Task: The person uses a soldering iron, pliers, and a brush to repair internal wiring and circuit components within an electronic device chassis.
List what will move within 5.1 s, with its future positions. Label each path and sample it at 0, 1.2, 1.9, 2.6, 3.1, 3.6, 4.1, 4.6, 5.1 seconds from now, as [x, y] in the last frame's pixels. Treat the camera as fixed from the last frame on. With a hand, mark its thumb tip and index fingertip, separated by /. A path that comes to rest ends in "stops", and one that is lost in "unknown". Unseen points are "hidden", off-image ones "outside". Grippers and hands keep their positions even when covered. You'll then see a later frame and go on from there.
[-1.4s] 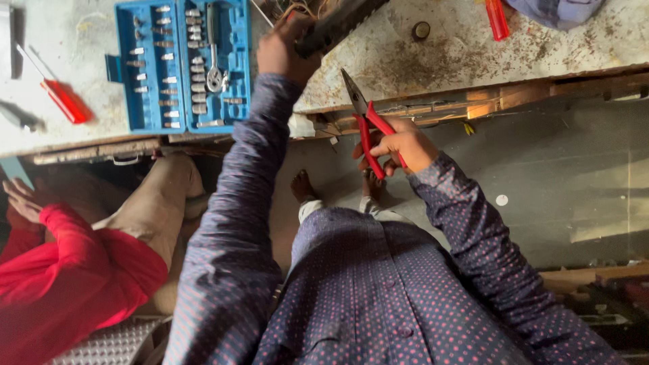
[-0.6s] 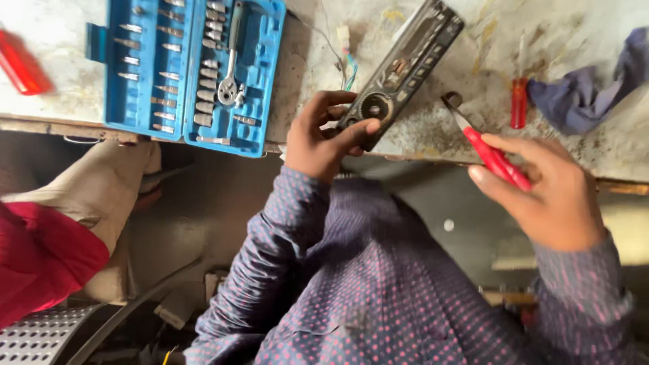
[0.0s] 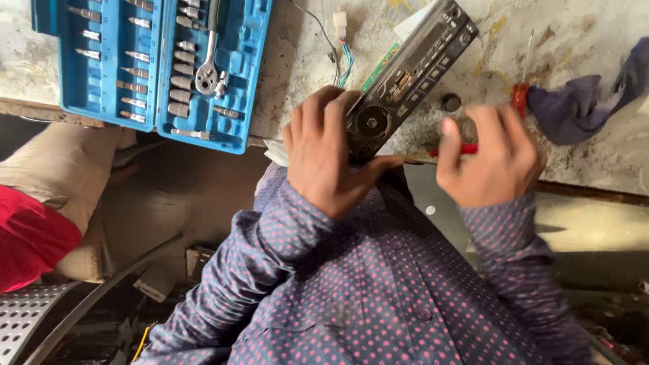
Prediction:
red-handled needle-nose pliers: [454, 151] [468, 113] [428, 140] [429, 147] [410, 172] [441, 130] [416, 123] [409, 127] [403, 140]
black car stereo unit: [408, 79] [389, 79] [395, 76] [399, 75] [399, 74] [393, 72] [392, 71] [391, 64] [392, 75]
left hand: [402, 159]/[353, 86] [385, 145]/[338, 102] [375, 148]/[341, 103] [377, 149]/[342, 104] [376, 151]/[345, 106] [384, 135]/[340, 106] [379, 135]/[337, 106] [376, 136]/[336, 104] [382, 139]/[345, 109]
right hand: [459, 122]/[469, 121] [533, 117]/[551, 35] [436, 171]/[507, 97] [431, 185]/[485, 118] [411, 199]/[423, 175] [460, 157]/[508, 93] [438, 147]/[480, 65] [403, 122]/[495, 48] [406, 173]/[398, 128]

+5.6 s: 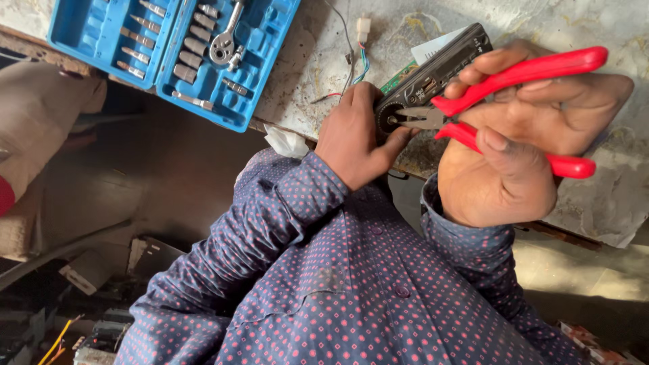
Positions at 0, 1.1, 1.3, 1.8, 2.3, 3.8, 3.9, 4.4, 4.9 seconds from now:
red-handled needle-nose pliers: [485, 117] [492, 111] [502, 111] [500, 113] [501, 112] [513, 133] [516, 136] [519, 155] [515, 146]
black car stereo unit: [431, 79] [421, 98] [439, 80] [429, 88] [424, 109] [434, 101] stops
left hand: [409, 130]/[375, 97] [411, 129]/[428, 105] [432, 122]/[435, 89] [411, 151]/[392, 80] [427, 133]/[440, 89] [414, 105]/[424, 87] [414, 104]/[425, 88] [414, 106]/[428, 92] [413, 104]/[421, 95]
right hand: [490, 129]/[542, 91] [551, 102]/[447, 82] [632, 167]/outside [515, 109]/[639, 13] [593, 74]/[546, 37] [592, 138]/[550, 73] [600, 144]/[562, 69] [576, 179]/[570, 87] [563, 165]/[576, 75]

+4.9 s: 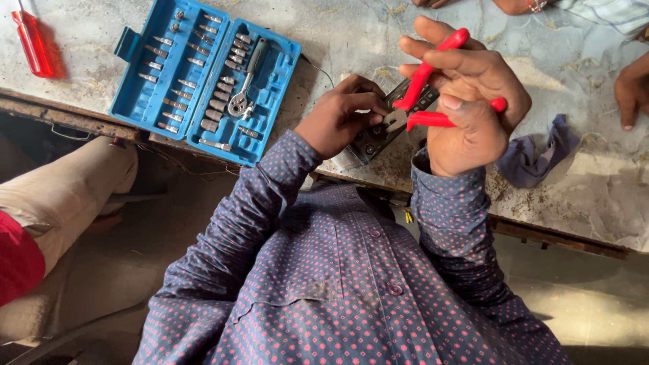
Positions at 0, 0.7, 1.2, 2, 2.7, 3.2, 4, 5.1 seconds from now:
red-handled needle-nose pliers: [426, 101] [422, 106] [421, 111] [436, 89] [410, 80] [417, 95] [416, 86] [425, 101]
left hand: [380, 121]/[383, 113] [382, 130]/[387, 116] [386, 143]/[398, 120] [378, 158]/[362, 116] [374, 155]/[370, 127] [374, 156]/[366, 125] [382, 160]/[360, 133] [390, 141]/[403, 110]
right hand: [454, 103]/[442, 54] [454, 99]/[436, 84] [477, 65]/outside [468, 59]/[479, 46] [435, 57]/[437, 9] [441, 87]/[455, 42] [451, 76]/[442, 25] [495, 68]/outside

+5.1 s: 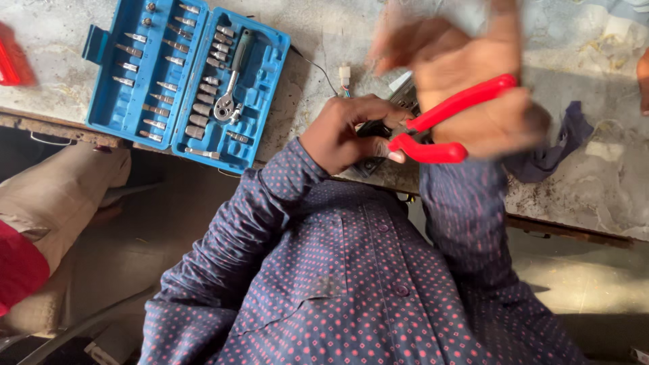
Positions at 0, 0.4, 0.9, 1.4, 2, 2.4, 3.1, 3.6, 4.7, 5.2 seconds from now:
red-handled needle-nose pliers: [431, 129] [429, 127] [417, 100] [423, 121] [423, 120] [429, 128] [419, 115] [428, 130] [437, 130] [428, 109]
left hand: [390, 152]/[404, 117] [394, 154]/[394, 108] [375, 165]/[374, 113] [372, 170]/[373, 125] [375, 172]/[378, 122] [378, 173]/[381, 125] [373, 173]/[373, 123] [377, 174]/[382, 127] stops
right hand: [519, 99]/outside [461, 128]/[538, 76] [466, 75]/[457, 46] [442, 116]/[464, 85] [455, 118]/[462, 71] [455, 133]/[479, 95] [454, 116]/[446, 74] [450, 135]/[465, 106] [459, 134]/[484, 90] [481, 95]/[461, 71]

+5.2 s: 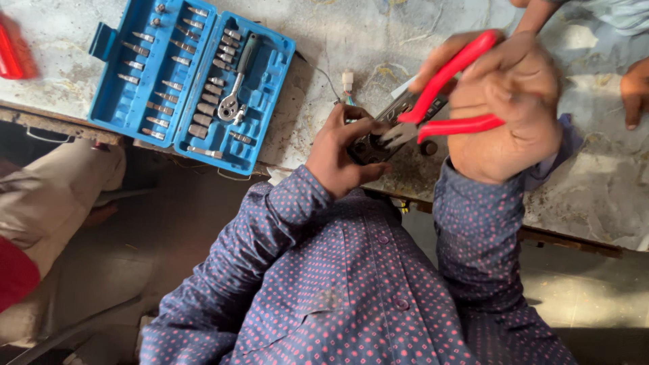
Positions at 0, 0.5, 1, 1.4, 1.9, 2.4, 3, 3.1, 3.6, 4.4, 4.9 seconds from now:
red-handled needle-nose pliers: [441, 109] [449, 133] [447, 119] [454, 132] [444, 135] [469, 130] [437, 124] [428, 120] [431, 117] [463, 122] [440, 116]
black car stereo unit: [400, 120] [405, 112] [400, 111] [406, 110] [403, 112] [399, 145] [401, 119] [401, 120] [404, 118] stops
left hand: [384, 173]/[385, 129] [383, 173]/[390, 129] [386, 169]/[386, 128] [385, 170]/[386, 128] [386, 172]/[384, 129] [398, 157]/[420, 133] [394, 175]/[383, 105] [405, 172]/[389, 104] [403, 140]/[397, 125] [390, 172]/[379, 91] [384, 168]/[392, 117]
right hand: [496, 96]/[475, 73] [479, 134]/[509, 96] [506, 111]/[482, 89] [478, 137]/[483, 103] [467, 147]/[455, 116] [499, 125]/[468, 130] [445, 100]/[459, 62] [433, 106]/[436, 63] [516, 125]/[520, 13] [490, 105]/[537, 71] [469, 111]/[485, 64]

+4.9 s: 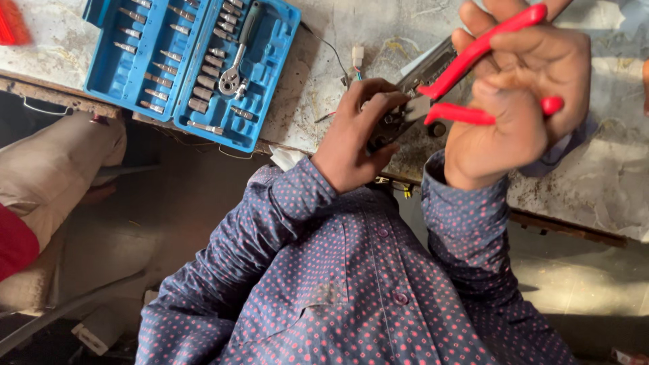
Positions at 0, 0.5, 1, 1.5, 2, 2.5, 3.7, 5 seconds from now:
red-handled needle-nose pliers: [458, 91] [465, 101] [470, 126] [479, 96] [488, 67] [459, 94] [448, 95] [502, 94]
black car stereo unit: [418, 91] [409, 103] [407, 112] [413, 96] [407, 90] [405, 92] [406, 95] [430, 95]
left hand: [393, 149]/[404, 95] [408, 162]/[410, 117] [400, 137]/[448, 80] [407, 119]/[427, 23] [400, 84]/[421, 46] [388, 89]/[405, 49] [401, 126]/[373, 92] [423, 136]/[395, 101]
right hand: [492, 86]/[513, 33] [501, 104]/[482, 100] [561, 93]/outside [496, 80]/[603, 40] [552, 27]/outside [483, 86]/[514, 57] [470, 91]/[497, 51] [569, 78]/[531, 68]

